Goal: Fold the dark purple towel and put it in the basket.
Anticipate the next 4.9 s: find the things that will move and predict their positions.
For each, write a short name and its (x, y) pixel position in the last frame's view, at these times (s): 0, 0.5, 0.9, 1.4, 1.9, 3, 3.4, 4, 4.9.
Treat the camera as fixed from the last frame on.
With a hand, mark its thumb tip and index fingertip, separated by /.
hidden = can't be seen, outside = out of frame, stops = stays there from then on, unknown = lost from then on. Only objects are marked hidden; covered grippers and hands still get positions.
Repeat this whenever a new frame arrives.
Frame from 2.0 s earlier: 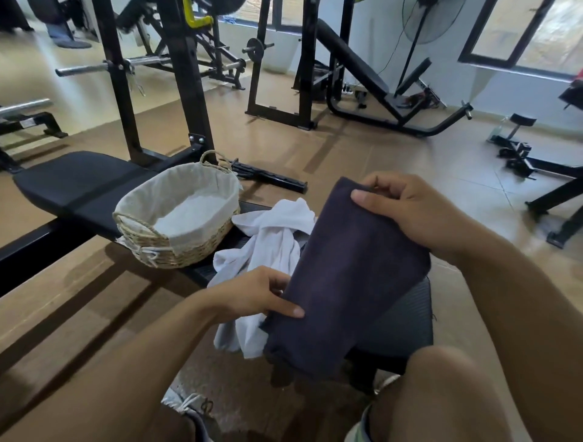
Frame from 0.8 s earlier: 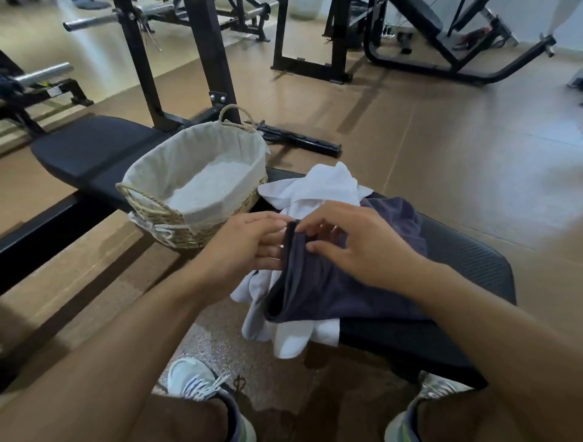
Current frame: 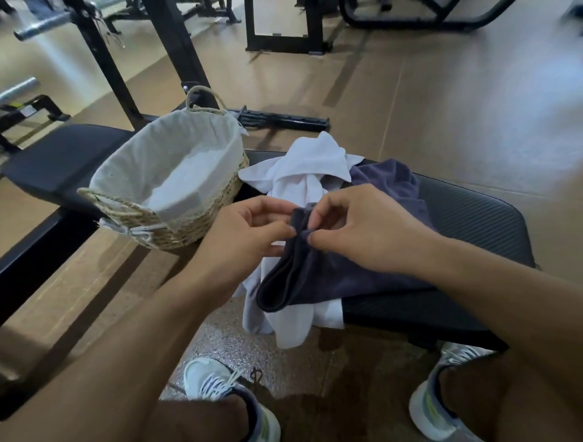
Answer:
dark purple towel: (337, 278) (338, 279) (335, 276) (337, 274) (336, 271) (349, 253) (349, 251) (352, 248) (345, 259)
left hand: (292, 234)/(297, 217) (295, 241)/(300, 209) (290, 229)/(293, 210) (286, 213)/(292, 218) (285, 211)/(290, 220) (275, 212)/(261, 214) (285, 212)/(266, 210) (264, 206)/(273, 219) (310, 188)/(296, 209)
right hand: (307, 236)/(310, 233) (315, 230)/(315, 222) (302, 228)/(294, 216) (293, 228)/(304, 217) (289, 224)/(300, 206) (352, 210)/(357, 191) (393, 218)/(403, 206) (418, 194)/(420, 203) (323, 192)/(348, 195)

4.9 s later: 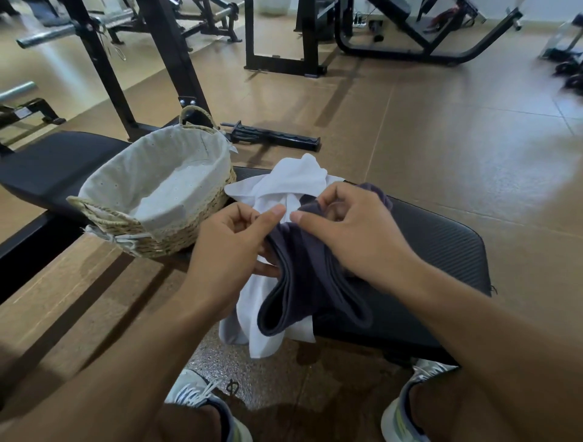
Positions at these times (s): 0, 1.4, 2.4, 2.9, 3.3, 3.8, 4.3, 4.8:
dark purple towel: (310, 273) (307, 281) (294, 250) (287, 251) (282, 260) (283, 240) (291, 261) (290, 257)
left hand: (281, 208)/(268, 227) (310, 252)/(289, 239) (270, 231)/(277, 217) (256, 243)/(256, 229) (239, 252)/(264, 256) (273, 265)/(260, 218) (266, 265)/(268, 240) (275, 226)/(275, 211)
right hand: (292, 212)/(315, 216) (307, 249)/(287, 216) (323, 241)/(314, 221) (323, 230)/(316, 228) (306, 298)/(307, 257) (313, 238)/(305, 218) (312, 276)/(297, 241) (303, 242)/(289, 215)

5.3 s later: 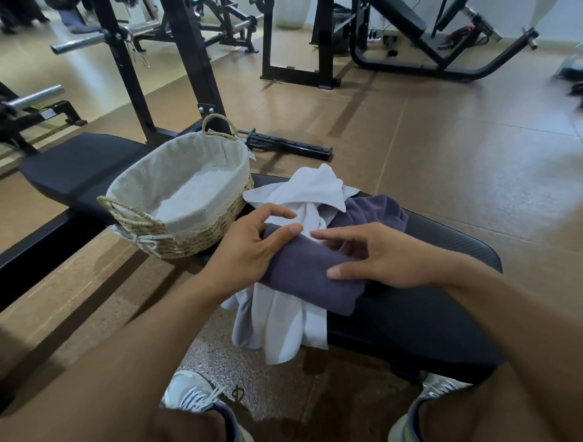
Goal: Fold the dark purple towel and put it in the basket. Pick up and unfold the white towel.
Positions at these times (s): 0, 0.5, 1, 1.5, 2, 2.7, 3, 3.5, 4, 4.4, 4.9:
dark purple towel: (312, 271) (278, 256) (171, 167) (165, 208) (162, 213) (157, 208) stops
white towel: (301, 217) (301, 217) (301, 217) (301, 217) (301, 217) (301, 217) (274, 271) (281, 261) (320, 243) (349, 271) (317, 275)
left hand: (299, 222)/(298, 221) (221, 199)/(219, 182) (135, 216)/(104, 189) (134, 214)/(82, 186) (148, 217)/(81, 185) (197, 208)/(176, 172) (273, 253)/(265, 240) (271, 234)/(271, 251) (316, 222)/(313, 225) (357, 283)/(342, 258) (322, 214)/(324, 226)
right hand: (328, 272)/(309, 231) (283, 242)/(269, 220) (167, 151)/(161, 148) (166, 202)/(170, 204) (173, 216)/(142, 202) (225, 169)/(205, 156) (321, 210)/(312, 195) (334, 190)/(327, 187) (374, 137)/(376, 140) (365, 178)/(367, 187) (334, 224)/(353, 238)

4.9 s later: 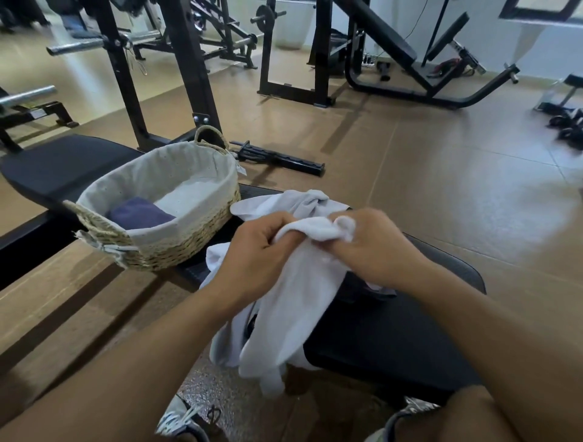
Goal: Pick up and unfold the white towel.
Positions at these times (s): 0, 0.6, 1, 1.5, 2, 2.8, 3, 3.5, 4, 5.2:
white towel: (296, 292) (310, 264) (276, 287) (275, 260) (270, 274) (276, 282) (276, 284) (274, 285) (220, 317) (255, 379)
left hand: (307, 228)/(309, 241) (273, 236)/(259, 263) (286, 249)/(296, 237) (242, 198)/(247, 221) (267, 220)/(276, 208) (271, 231)/(293, 225) (272, 234)/(294, 225) (275, 231)/(289, 234) (142, 203)/(161, 205) (119, 298)/(160, 296)
right hand: (320, 239)/(338, 254) (378, 202)/(382, 213) (295, 242)/(292, 244) (344, 203)/(339, 183) (304, 238)/(281, 218) (289, 227)/(291, 228) (285, 232)/(288, 231) (288, 248)/(303, 239) (239, 370)/(262, 334) (369, 236)/(392, 259)

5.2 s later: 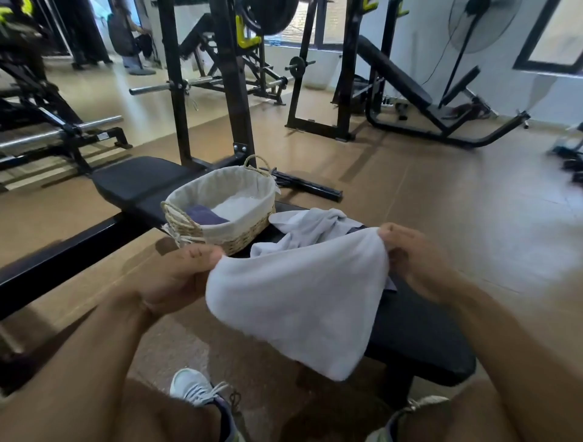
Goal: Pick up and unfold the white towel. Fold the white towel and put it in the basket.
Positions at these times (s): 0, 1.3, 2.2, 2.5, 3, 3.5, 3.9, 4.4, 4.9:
white towel: (305, 296) (340, 292) (331, 288) (331, 291) (331, 296) (331, 295) (311, 293) (285, 271) (332, 276)
left hand: (224, 253)/(230, 267) (292, 215)/(287, 223) (327, 229)/(325, 235) (328, 228)/(326, 236) (315, 227)/(323, 233) (327, 237)/(318, 241) (316, 220)/(305, 226) (273, 192)/(269, 201) (274, 214)/(267, 230)
right hand: (375, 234)/(389, 247) (374, 216)/(381, 220) (330, 237)/(328, 235) (331, 238)/(327, 234) (324, 241)/(326, 229) (320, 246)/(326, 228) (315, 262)/(314, 235) (303, 297)/(299, 287) (389, 268)/(382, 265)

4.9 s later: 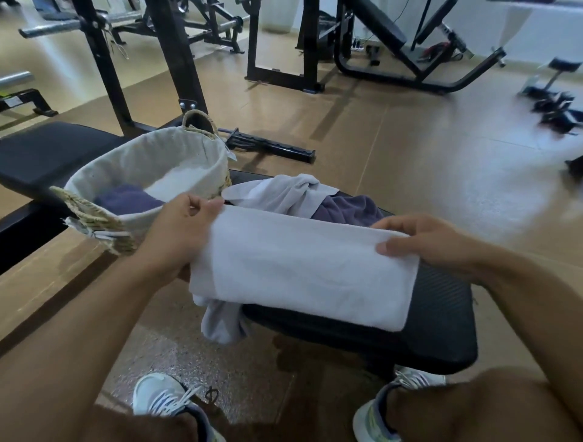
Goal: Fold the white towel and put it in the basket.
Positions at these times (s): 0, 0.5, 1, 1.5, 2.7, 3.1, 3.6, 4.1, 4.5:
white towel: (305, 266) (305, 261) (303, 259) (297, 267) (310, 267) (308, 279) (311, 291) (316, 294) (313, 296)
left hand: (220, 191)/(215, 212) (225, 206)/(218, 218) (220, 205)/(215, 213) (217, 217)/(209, 221) (229, 224)/(220, 238) (274, 213)/(263, 223) (304, 222)/(290, 232) (308, 237)/(292, 236) (300, 231)/(291, 242)
right hand: (376, 249)/(366, 245) (387, 235)/(386, 247) (392, 248)/(401, 242) (385, 256)/(395, 260) (384, 211)/(388, 227) (330, 209)/(346, 219) (307, 221)/(314, 227) (308, 219)/(313, 233) (307, 220)/(301, 241)

